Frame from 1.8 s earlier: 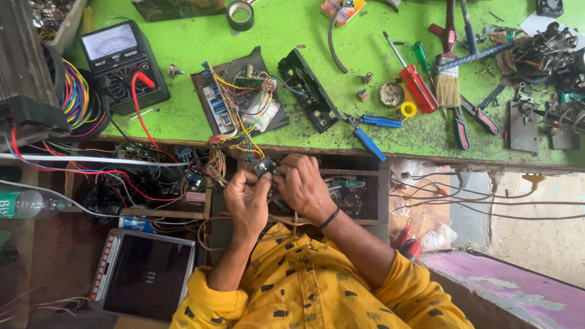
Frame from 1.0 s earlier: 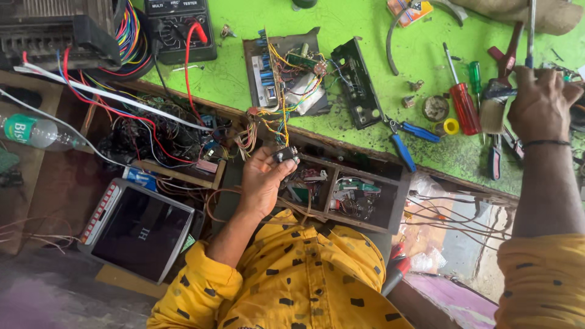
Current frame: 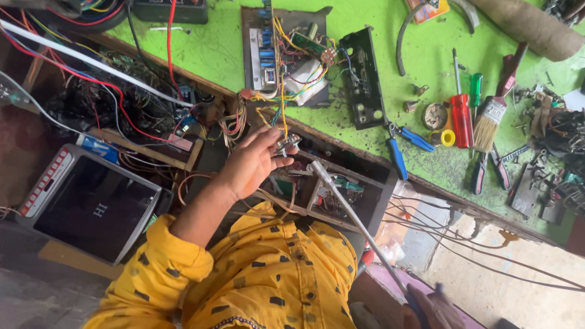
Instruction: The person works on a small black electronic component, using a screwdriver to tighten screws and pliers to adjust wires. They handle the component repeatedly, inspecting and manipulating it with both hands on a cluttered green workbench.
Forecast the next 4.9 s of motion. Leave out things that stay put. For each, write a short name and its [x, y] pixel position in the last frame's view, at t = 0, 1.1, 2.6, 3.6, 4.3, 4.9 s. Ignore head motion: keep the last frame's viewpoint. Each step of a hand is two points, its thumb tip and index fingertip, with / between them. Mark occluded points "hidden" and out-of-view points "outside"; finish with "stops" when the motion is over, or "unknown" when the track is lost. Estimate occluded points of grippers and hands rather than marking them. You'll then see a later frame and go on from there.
small black component plate with wires: [289, 145] [290, 143] [282, 133] [288, 135] [294, 137] [326, 122]
T-handle socket wrench: [367, 236] [344, 220] [346, 210] [344, 212] [556, 134] [519, 87]
left hand: [274, 134]/[281, 130] [291, 131]/[298, 136] [281, 122]/[289, 128] [291, 127]/[299, 133] [277, 124]/[302, 122] [318, 135]/[317, 120]
right hand: [407, 301]/[412, 283] [377, 289]/[385, 263] [397, 272]/[423, 246] [385, 269]/[381, 267] [515, 201]/[533, 182] [478, 155]/[503, 129]

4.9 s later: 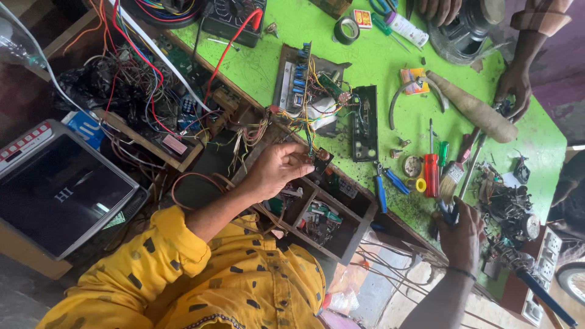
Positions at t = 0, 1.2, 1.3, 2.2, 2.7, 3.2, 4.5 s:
small black component plate with wires: [320, 160] [310, 158] [312, 159] [337, 151] [324, 157] [302, 163] [315, 159]
left hand: [311, 170]/[311, 157] [310, 144]/[309, 155] [309, 141]/[311, 148] [288, 155]/[279, 141] [306, 161]/[307, 161] [294, 168]/[296, 167] [311, 175]/[303, 158]
right hand: [436, 218]/[457, 199] [298, 173]/[318, 148] [302, 172]/[319, 147] [340, 160]/[344, 135] [321, 172]/[331, 142] [289, 180]/[307, 148] [318, 168]/[311, 159]

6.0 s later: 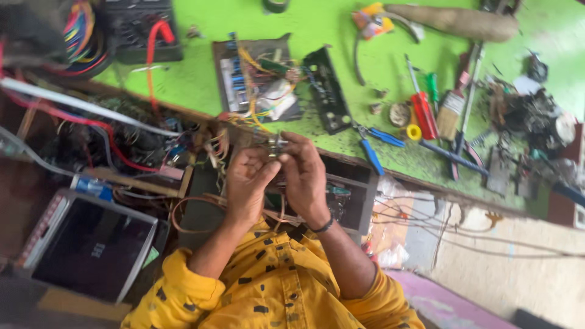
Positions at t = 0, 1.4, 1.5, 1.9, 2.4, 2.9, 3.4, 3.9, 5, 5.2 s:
small black component plate with wires: [277, 146] [264, 156] [268, 155] [275, 149] [274, 147] [275, 151] [282, 150] [290, 145] [294, 137] [295, 136]
left hand: [276, 161]/[269, 151] [257, 169]/[256, 163] [259, 169]/[259, 163] [266, 162]/[265, 159] [263, 158]/[273, 145] [263, 164]/[269, 153] [271, 162]/[269, 161] [278, 157]/[275, 155] [288, 151]/[282, 146] [287, 150]/[282, 146]
right hand: [285, 156]/[285, 151] [335, 213]/[337, 217] [334, 212]/[336, 214] [333, 203]/[333, 204] [335, 207]/[333, 207] [348, 207]/[347, 210] [336, 205]/[330, 206] [339, 205]/[333, 200] [298, 156]/[297, 144] [295, 155]/[297, 145]

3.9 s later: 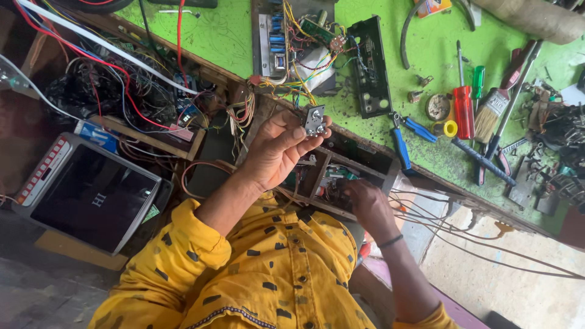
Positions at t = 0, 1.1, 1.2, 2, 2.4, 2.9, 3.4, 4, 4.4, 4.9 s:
right hand: [349, 190]/[343, 184] [321, 135]/[323, 121] [317, 133]/[322, 122] [318, 130]/[324, 122] [310, 131]/[321, 124] [310, 133]/[317, 122] [310, 133]/[314, 123] [305, 135]/[314, 125] [303, 135]/[319, 127] [302, 147]/[313, 133]

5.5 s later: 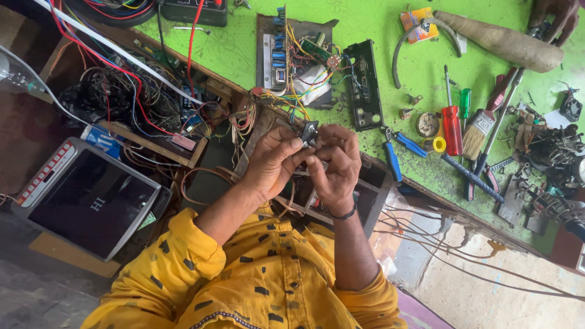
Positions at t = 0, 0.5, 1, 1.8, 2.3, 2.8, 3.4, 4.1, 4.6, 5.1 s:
small black component plate with wires: [309, 133] [306, 142] [315, 143] [309, 145] [310, 143] [312, 144] [312, 143] [313, 135] [318, 135] [319, 133]
T-handle socket wrench: [499, 121] [499, 121] [508, 122] [414, 259] [402, 236] [403, 228] [408, 214] [389, 213] [377, 210] [374, 210]
left hand: [296, 141]/[293, 137] [296, 152]/[292, 148] [312, 157]/[303, 146] [297, 150]/[295, 152] [297, 149]/[296, 150] [300, 151]/[298, 151] [300, 153]/[300, 150] [302, 147]/[303, 142] [310, 145]/[311, 140] [308, 142]/[310, 137]
right hand: [303, 158]/[311, 145] [419, 164]/[437, 159] [477, 176]/[486, 175] [494, 299]/[502, 286] [473, 299]/[477, 283] [466, 281]/[466, 274] [505, 268]/[534, 252] [446, 255]/[464, 244] [410, 254]/[422, 253] [406, 256]/[420, 261]

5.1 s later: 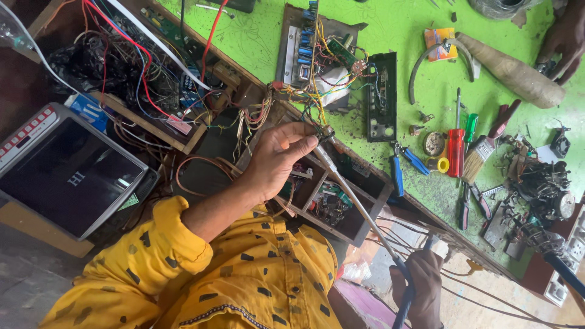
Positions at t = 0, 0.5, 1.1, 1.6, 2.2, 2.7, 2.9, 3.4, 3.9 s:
small black component plate with wires: [326, 134] [331, 136] [324, 137] [324, 138] [316, 130] [293, 130] [274, 121] [297, 126] [318, 131]
T-handle socket wrench: [367, 218] [442, 215] [453, 211] [454, 209] [495, 182] [477, 138] [493, 150] stops
black rectangular faceplate: [382, 97] [382, 97] [382, 97] [382, 97] [382, 97] [382, 97] [382, 97] [374, 86] [373, 79]
left hand: [314, 141]/[316, 137] [324, 149]/[329, 128] [317, 152]/[317, 123] [317, 155]/[319, 128] [304, 138]/[306, 123] [278, 130]/[284, 115] [268, 113]/[275, 105] [265, 134]/[268, 111] [292, 179]/[288, 179]
right hand: [391, 265]/[404, 272] [449, 283]/[447, 280] [456, 296]/[448, 276] [456, 295]/[447, 277] [459, 214]/[456, 229] [441, 183]/[465, 179] [437, 189]/[467, 179] [307, 117]/[335, 85] [360, 144]/[370, 132]

